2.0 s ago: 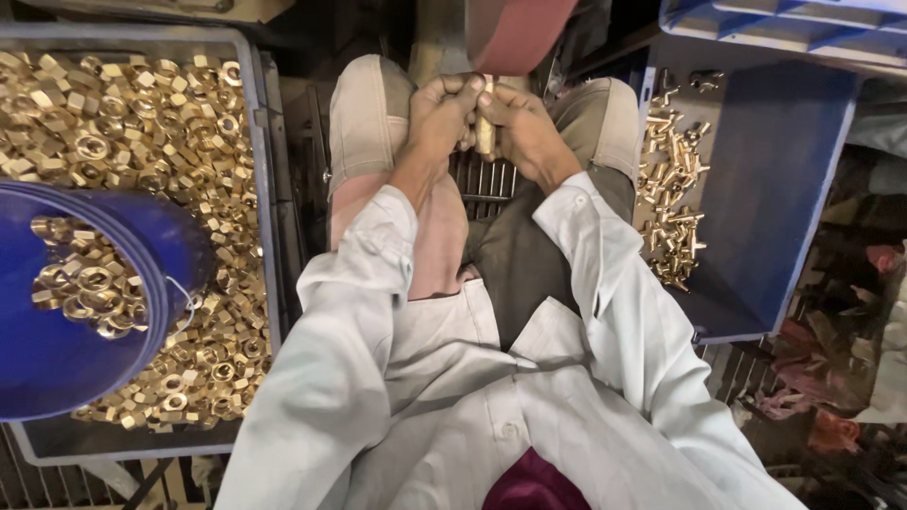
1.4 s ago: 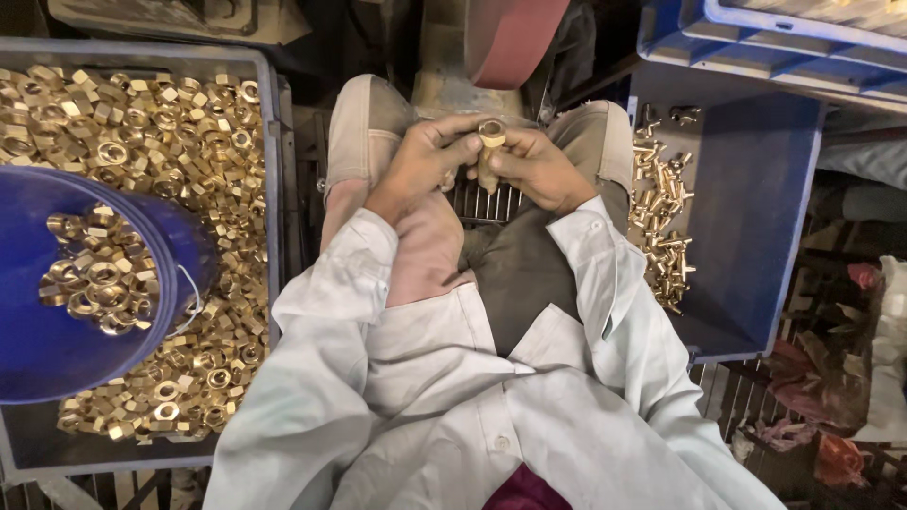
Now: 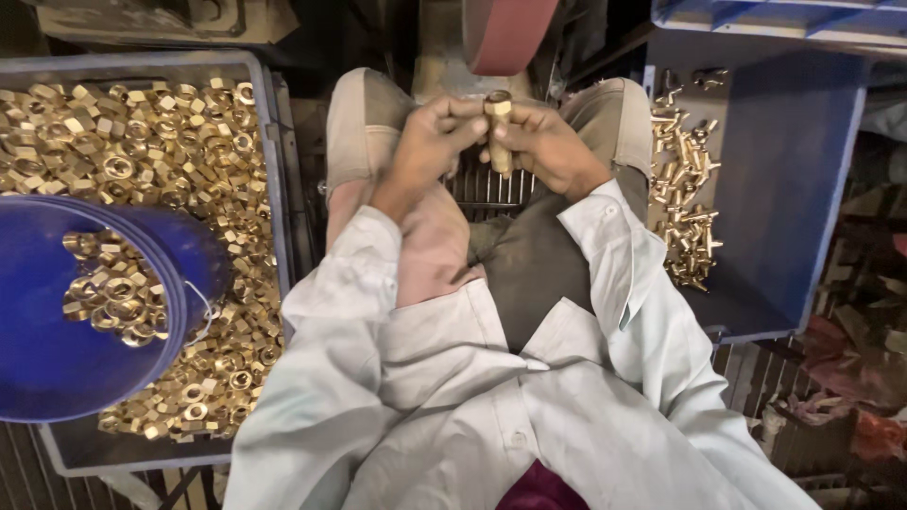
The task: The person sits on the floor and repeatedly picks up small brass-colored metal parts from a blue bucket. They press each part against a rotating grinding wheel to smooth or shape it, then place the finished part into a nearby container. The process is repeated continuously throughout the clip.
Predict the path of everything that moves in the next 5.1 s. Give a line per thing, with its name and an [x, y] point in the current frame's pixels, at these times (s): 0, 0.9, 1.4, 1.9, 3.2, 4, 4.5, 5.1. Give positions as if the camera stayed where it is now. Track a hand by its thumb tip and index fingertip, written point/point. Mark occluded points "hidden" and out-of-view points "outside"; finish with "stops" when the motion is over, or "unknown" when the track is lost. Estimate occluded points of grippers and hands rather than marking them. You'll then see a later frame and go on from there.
brass holder rod: [500, 149] [492, 148] [493, 141] [497, 183] [482, 289] [490, 230] [491, 163] [482, 151]
brass hex nut: [497, 105] [496, 104] [490, 96] [496, 151] [480, 284] [491, 220] [492, 116] [483, 100]
left hand: [481, 123]/[482, 116] [480, 102]/[493, 98] [484, 92]/[490, 100] [493, 165]/[480, 155] [487, 320]/[468, 249] [475, 264]/[472, 195] [478, 121]/[494, 108] [474, 104]/[481, 103]
right hand: [496, 127]/[477, 121] [489, 122]/[477, 122] [487, 108]/[476, 112] [494, 172]/[475, 155] [465, 290]/[457, 262] [479, 255]/[467, 222] [487, 139]/[476, 139] [479, 119]/[467, 125]

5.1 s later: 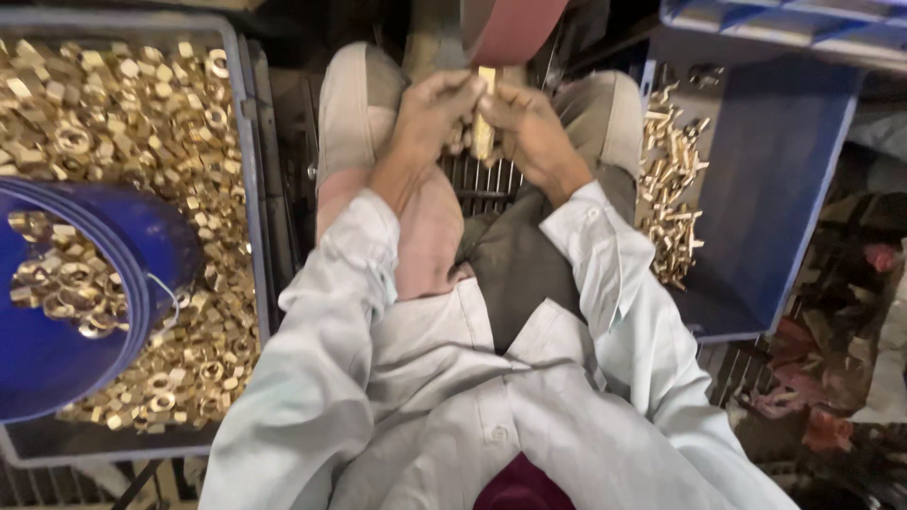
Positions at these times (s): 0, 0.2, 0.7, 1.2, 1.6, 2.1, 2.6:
brass holder rod: [483, 132] [484, 139] [488, 135] [484, 120] [481, 117] [483, 118] [510, 177]
brass hex nut: [488, 76] [489, 101] [497, 87] [487, 65] [488, 62] [489, 63] hidden
left hand: [477, 80]/[484, 78] [466, 107]/[478, 94] [484, 97]/[495, 76] [479, 70]/[493, 65] [478, 66]/[491, 64] [478, 69]/[490, 67] [487, 190]/[492, 142]
right hand: [483, 98]/[468, 103] [479, 130]/[464, 110] [489, 115]/[476, 106] [484, 85]/[470, 86] [483, 80]/[470, 83] [482, 81]/[469, 85] [497, 203]/[481, 183]

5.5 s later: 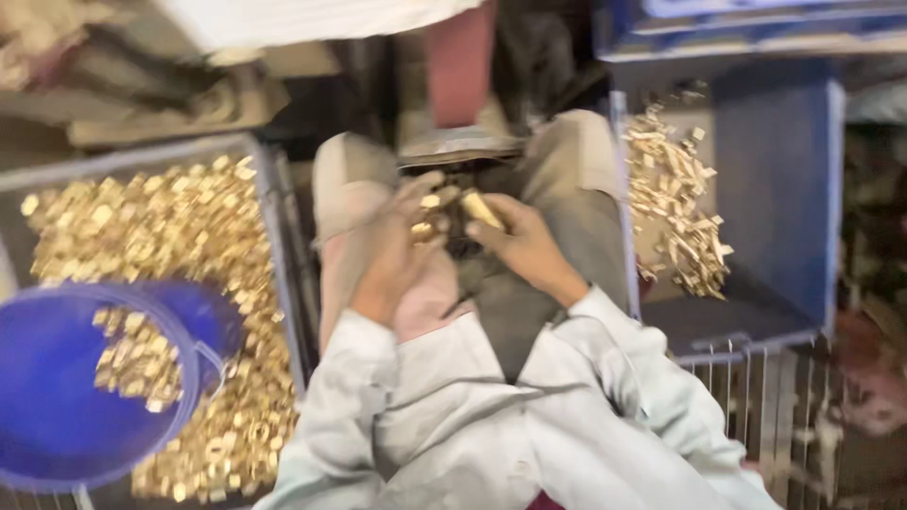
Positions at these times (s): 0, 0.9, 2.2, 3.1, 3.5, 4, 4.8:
brass holder rod: [480, 211] [477, 226] [468, 160] [466, 162] [472, 157] [465, 156] [461, 247]
brass hex nut: [429, 203] [458, 214] [466, 138] [464, 140] [472, 136] [466, 132] [453, 239]
left hand: [421, 189]/[436, 176] [448, 187]/[478, 197] [451, 146]/[469, 148] [451, 148]/[465, 149] [454, 142]/[469, 146] [450, 142]/[460, 144] [433, 273]/[420, 225]
right hand: [465, 229]/[465, 207] [467, 241]/[464, 209] [449, 171]/[447, 172] [451, 170]/[448, 164] [452, 162]/[447, 159] [444, 166]/[441, 166] [429, 259]/[425, 239]

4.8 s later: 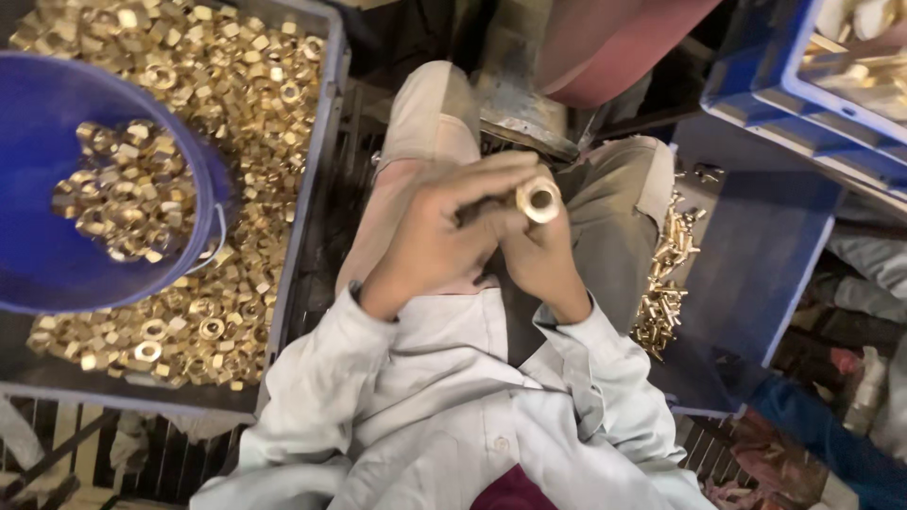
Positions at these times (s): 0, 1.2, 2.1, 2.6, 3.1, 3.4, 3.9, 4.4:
brass holder rod: [530, 211] [527, 196] [545, 202] [511, 204] [516, 211] [525, 205] [528, 187] [530, 147]
brass hex nut: hidden hidden [237, 243] [490, 177] [515, 194] [531, 183] [532, 163] [537, 126]
left hand: [519, 222]/[529, 171] [528, 232]/[526, 150] [223, 181]/[224, 172] [492, 159]/[506, 147] [517, 174]/[533, 181] [519, 165]/[545, 166] [514, 165]/[524, 135] [518, 125]/[532, 134]
right hand: [494, 212]/[499, 192] [502, 201]/[514, 189] [515, 210]/[525, 209] [495, 212]/[507, 200] [495, 218]/[505, 200] [503, 213]/[504, 211] [503, 188]/[505, 182] [506, 154]/[508, 139]

